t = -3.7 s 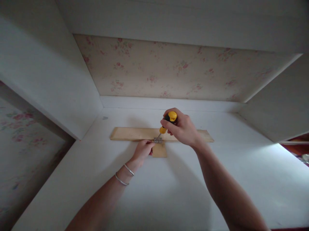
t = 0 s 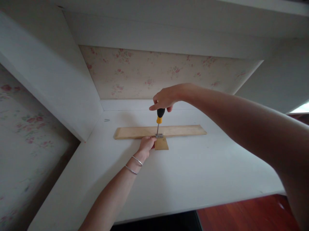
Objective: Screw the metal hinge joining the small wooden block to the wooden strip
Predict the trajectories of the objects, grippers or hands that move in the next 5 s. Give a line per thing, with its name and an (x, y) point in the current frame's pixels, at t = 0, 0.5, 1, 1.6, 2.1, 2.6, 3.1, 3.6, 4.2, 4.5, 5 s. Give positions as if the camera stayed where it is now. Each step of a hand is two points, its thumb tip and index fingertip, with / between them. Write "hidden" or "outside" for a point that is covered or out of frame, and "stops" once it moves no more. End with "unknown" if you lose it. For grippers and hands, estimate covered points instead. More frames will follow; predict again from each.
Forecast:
right hand: (154, 113)/(159, 110) (154, 115)/(158, 112) (154, 116)/(157, 112) (158, 120)/(156, 114) (153, 117)/(155, 112) (156, 120)/(152, 112) (156, 119)/(158, 115) (154, 117)/(157, 112) (156, 119)/(155, 114) (156, 119)/(154, 113) (152, 117)/(159, 113)

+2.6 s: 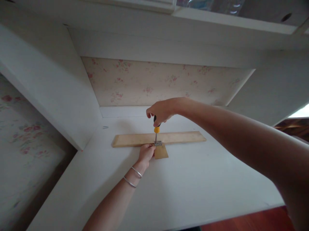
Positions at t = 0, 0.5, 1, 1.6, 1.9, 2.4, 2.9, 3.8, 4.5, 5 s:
right hand: (154, 128)/(150, 120) (154, 128)/(156, 123) (152, 126)/(155, 120) (154, 127)/(153, 121) (154, 127)/(152, 121) (150, 125)/(157, 120) (149, 126)/(149, 119) (149, 126)/(150, 118) (153, 128)/(153, 121) (152, 125)/(155, 120)

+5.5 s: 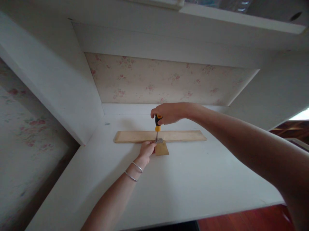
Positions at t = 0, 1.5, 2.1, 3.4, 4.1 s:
right hand: (156, 125)/(154, 119) (149, 120)/(153, 116) (152, 123)/(157, 118) (156, 129)/(153, 120) (155, 126)/(153, 119)

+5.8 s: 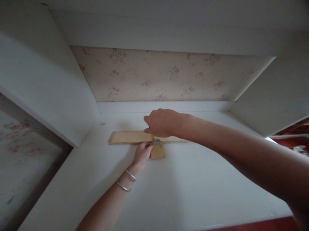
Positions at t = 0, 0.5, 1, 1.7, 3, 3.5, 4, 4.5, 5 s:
yellow and black screwdriver: (153, 137) (151, 139) (162, 130) (188, 141) (188, 140) (190, 142) (188, 149) (172, 182) (170, 187)
small metal screw: (103, 124) (103, 124) (103, 124) (103, 124) (103, 124) (103, 125) (115, 128) (140, 144) (143, 149)
left hand: (154, 146)/(155, 147) (154, 147)/(155, 148) (154, 146)/(155, 148) (156, 158)/(151, 145) (102, 131)/(102, 130) (102, 126)/(102, 127) (116, 130)/(117, 131) (142, 149)/(143, 149) (145, 154)/(145, 155)
right hand: (149, 130)/(150, 124) (143, 135)/(152, 125) (164, 122)/(180, 128) (202, 138)/(201, 151) (201, 141)/(196, 149) (202, 142)/(197, 149) (197, 159)/(191, 160) (182, 197)/(173, 185) (178, 203)/(173, 189)

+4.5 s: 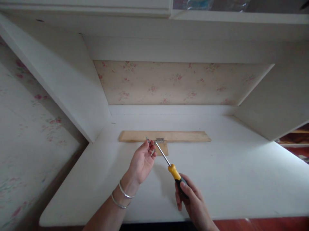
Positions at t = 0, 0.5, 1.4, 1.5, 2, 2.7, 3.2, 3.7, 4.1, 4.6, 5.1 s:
yellow and black screwdriver: (173, 171) (172, 176) (196, 141) (193, 136) (179, 130) (172, 128) (164, 124) stops
small metal screw: (147, 139) (149, 143) (168, 142) (167, 139) (161, 138) (159, 139) stops
left hand: (148, 141)/(150, 141) (152, 145)/(152, 146) (158, 144)/(158, 147) stops
right hand: (182, 183)/(175, 175) (178, 188)/(174, 179) (204, 139)/(212, 135) (199, 133)/(206, 129) (181, 127)/(186, 123) (172, 125)/(174, 121) (167, 122)/(164, 118) (161, 122)/(159, 116) (162, 122)/(161, 117) (159, 120)/(164, 116) (159, 122)/(165, 119)

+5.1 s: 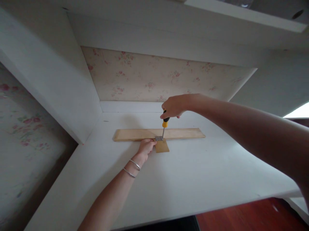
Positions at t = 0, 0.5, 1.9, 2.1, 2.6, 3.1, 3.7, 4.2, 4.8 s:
right hand: (163, 120)/(167, 116) (163, 117)/(162, 112) (164, 117)/(166, 114) (163, 120)/(163, 116) (163, 118)/(165, 112) (163, 118)/(166, 113) (163, 120)/(162, 114) stops

